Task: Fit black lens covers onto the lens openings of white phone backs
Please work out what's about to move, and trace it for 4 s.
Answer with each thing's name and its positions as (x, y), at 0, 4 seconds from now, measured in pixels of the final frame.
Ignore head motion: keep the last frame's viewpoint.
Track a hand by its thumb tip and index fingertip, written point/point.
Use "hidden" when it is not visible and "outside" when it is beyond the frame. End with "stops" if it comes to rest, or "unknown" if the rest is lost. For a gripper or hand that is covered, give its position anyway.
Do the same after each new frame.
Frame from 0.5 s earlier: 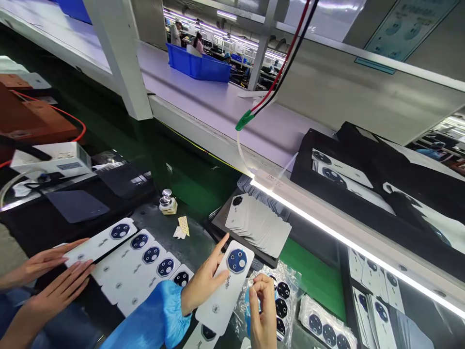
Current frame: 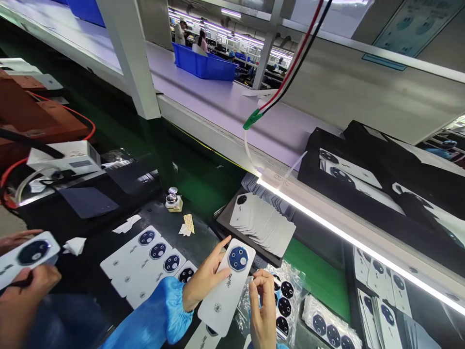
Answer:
white phone back: (227, 285) (177, 264)
left hand: (236, 268)/(229, 235) (178, 254)/(181, 243)
right hand: (254, 282)/(249, 288) (208, 262)/(206, 270)

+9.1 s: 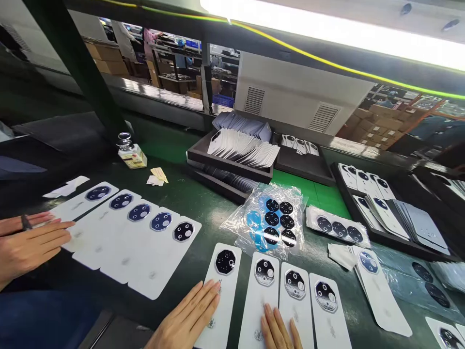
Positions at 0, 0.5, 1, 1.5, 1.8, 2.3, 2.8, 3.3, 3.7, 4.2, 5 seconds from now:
white phone back: (261, 302) (261, 302) (261, 302) (261, 302) (261, 302) (257, 300) (251, 288) (251, 285) (250, 286) (249, 284) (267, 261)
black lens cover: (271, 236) (271, 236) (271, 236) (271, 236) (271, 236) (271, 236) (271, 236) (270, 236) (270, 237) (267, 236) (305, 230)
left hand: outside/(219, 298) (221, 338)/(233, 293) (245, 337)/(254, 309) (254, 332)/(262, 311) (253, 343)/(266, 311) (260, 279)/(262, 249) (261, 267)/(255, 247) (259, 260)/(254, 246) (256, 265)/(249, 242) (249, 267)/(244, 239) (278, 242)/(268, 223)

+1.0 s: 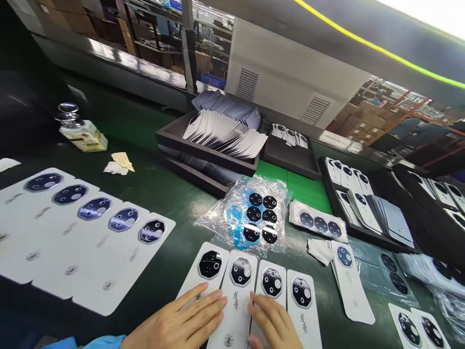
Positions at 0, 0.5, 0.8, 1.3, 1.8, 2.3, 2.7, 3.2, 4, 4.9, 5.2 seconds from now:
white phone back: (237, 302) (237, 302) (237, 302) (230, 303) (225, 290) (224, 288) (225, 286) (223, 284) (245, 260) (248, 253) (246, 254)
black lens cover: (251, 233) (251, 233) (251, 233) (251, 233) (251, 233) (251, 232) (250, 234) (247, 233) (286, 230) (294, 234) (290, 233)
left hand: outside/(225, 316) (221, 343)/(234, 317) outside/(238, 316) (230, 289)/(239, 249) (232, 276)/(231, 246) (230, 268)/(230, 245) (228, 271)/(226, 241) (221, 271)/(221, 237) (255, 245)/(247, 221) (260, 230)/(247, 208) (256, 232)/(243, 209)

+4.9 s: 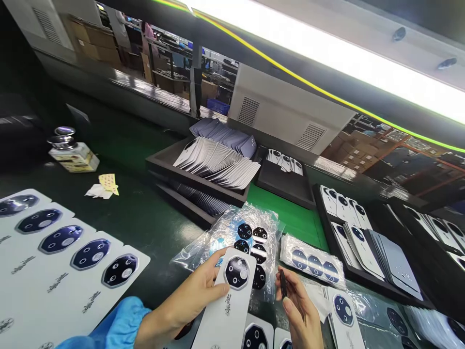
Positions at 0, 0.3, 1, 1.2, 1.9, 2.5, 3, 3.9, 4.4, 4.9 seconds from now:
white phone back: (228, 303) (226, 305) (230, 325) (230, 327) (230, 330) (230, 333) (230, 331) (231, 332) (228, 328) (221, 332)
black lens cover: (282, 283) (276, 282) (246, 298) (245, 300) (245, 299) (245, 300) (244, 299) (246, 299) (243, 299) (238, 302)
left hand: (239, 283)/(232, 245) (234, 284)/(227, 245) (235, 305)/(235, 264) (234, 308)/(236, 266) (238, 309)/(240, 267) (240, 309)/(243, 268) (238, 305)/(235, 264) (240, 307)/(236, 264) (236, 297)/(232, 266) (234, 286)/(236, 266)
right hand: (286, 293)/(277, 269) (281, 289)/(272, 268) (248, 308)/(251, 281) (247, 308)/(249, 281) (247, 309)/(250, 279) (247, 309)/(247, 282) (246, 309)/(246, 283) (248, 309)/(247, 282) (243, 308)/(245, 276) (234, 314)/(244, 275)

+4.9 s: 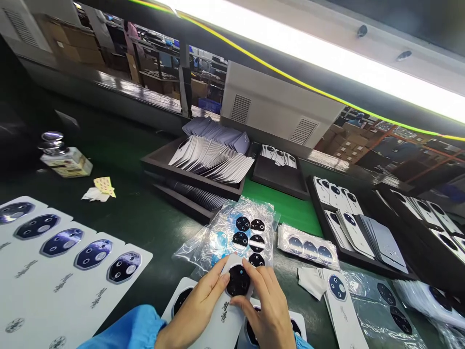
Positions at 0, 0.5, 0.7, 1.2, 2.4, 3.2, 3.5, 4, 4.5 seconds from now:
black lens cover: (238, 281) (236, 281) (236, 279) (234, 276) (234, 281) (230, 275) (228, 277) (234, 274) (236, 272)
left hand: (234, 269)/(236, 254) (236, 265)/(240, 253) (234, 265)/(239, 254) (234, 261)/(237, 253) (236, 293)/(234, 248) (246, 263)/(238, 269) (238, 254)/(232, 267) (235, 259)/(236, 266) (235, 285)/(235, 265)
right hand: (235, 293)/(242, 258) (231, 292)/(242, 256) (235, 293)/(247, 254) (252, 272)/(246, 263) (249, 275)/(245, 276) (235, 295)/(235, 283) (233, 297)/(234, 284) (242, 290)/(242, 280) (240, 286)/(241, 277)

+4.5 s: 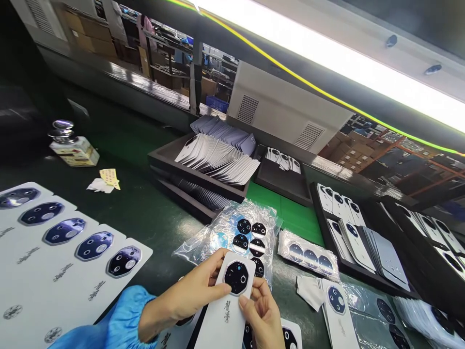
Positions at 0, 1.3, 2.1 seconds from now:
white phone back: (226, 310) (216, 317) (216, 323)
black lens cover: (236, 277) (226, 288) (227, 285)
left hand: (235, 291)/(236, 270) (236, 274)/(221, 267) (235, 263)/(229, 268)
right hand: (241, 293)/(241, 283) (233, 303)/(234, 299) (237, 296)/(235, 292)

